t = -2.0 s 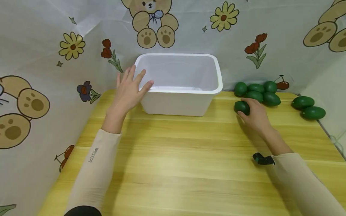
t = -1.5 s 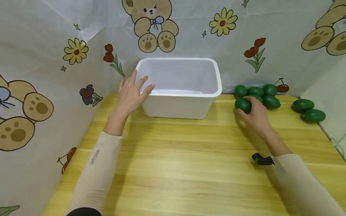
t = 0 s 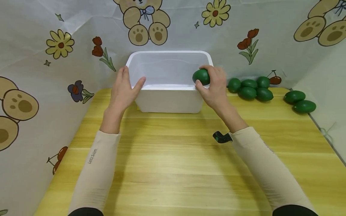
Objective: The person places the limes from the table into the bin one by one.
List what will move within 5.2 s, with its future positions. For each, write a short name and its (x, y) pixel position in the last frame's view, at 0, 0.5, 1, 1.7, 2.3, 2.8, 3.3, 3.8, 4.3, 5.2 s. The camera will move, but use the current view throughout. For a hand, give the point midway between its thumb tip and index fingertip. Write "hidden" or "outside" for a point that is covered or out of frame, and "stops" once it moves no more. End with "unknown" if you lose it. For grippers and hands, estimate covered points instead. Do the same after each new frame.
green lime: (264, 95) (264, 95) (264, 95) (264, 95) (264, 95) (268, 91) (254, 75) (224, 64) (204, 73) (190, 84)
right hand: (202, 74) (204, 76) (229, 75) (265, 86) (265, 91) (270, 86) (255, 70) (223, 61) (203, 71) (223, 73)

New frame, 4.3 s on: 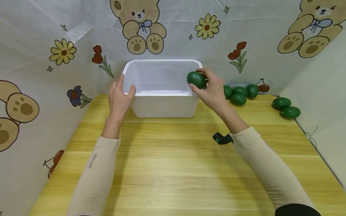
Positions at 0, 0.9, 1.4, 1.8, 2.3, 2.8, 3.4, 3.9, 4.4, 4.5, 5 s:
green lime: (196, 80) (183, 90) stops
green lime: (238, 99) (238, 99) (238, 99) (238, 99) (238, 99) (234, 100) (234, 95) (219, 81) (196, 68) (194, 68) (185, 88)
right hand: (196, 78) (214, 80) (231, 86) (244, 92) (242, 96) (237, 99) (236, 92) (222, 78) (199, 66) (196, 66) (200, 65)

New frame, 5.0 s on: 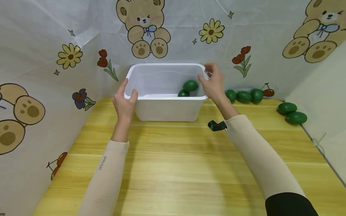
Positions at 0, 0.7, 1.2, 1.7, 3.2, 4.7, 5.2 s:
green lime: (296, 118) (296, 118) (296, 118) (297, 116) (282, 98) (196, 71) (190, 95)
right hand: (204, 69) (234, 82) (276, 94) (301, 110) (284, 94) (200, 67) (203, 68)

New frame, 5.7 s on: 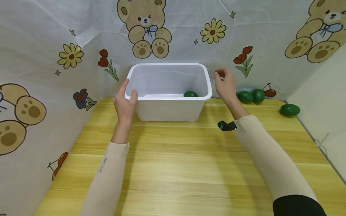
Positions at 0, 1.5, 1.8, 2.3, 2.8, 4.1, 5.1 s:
green lime: (290, 110) (290, 110) (290, 110) (285, 111) (286, 104) (225, 67) (177, 95)
right hand: (219, 71) (300, 102) (297, 105) (287, 107) (288, 100) (225, 62) (203, 69)

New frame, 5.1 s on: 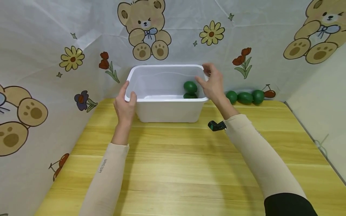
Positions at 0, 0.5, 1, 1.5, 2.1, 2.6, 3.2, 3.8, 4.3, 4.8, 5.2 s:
green lime: (258, 97) (258, 97) (258, 97) (258, 97) (258, 97) (257, 97) (258, 97) (261, 98) (264, 88) (240, 77) (215, 71)
right hand: (202, 70) (217, 71) (240, 85) (261, 95) (266, 97) (264, 96) (263, 95) (267, 95) (269, 86) (244, 75) (219, 69)

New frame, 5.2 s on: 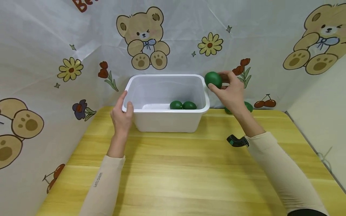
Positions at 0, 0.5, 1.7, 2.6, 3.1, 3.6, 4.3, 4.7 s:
green lime: (214, 80) (198, 80) (185, 102) stops
green lime: (248, 107) (248, 107) (248, 107) (245, 108) (248, 100) (232, 84) (199, 80) hidden
right hand: (217, 78) (201, 79) (251, 94) (250, 106) (252, 98) (235, 82) (202, 78) (213, 77)

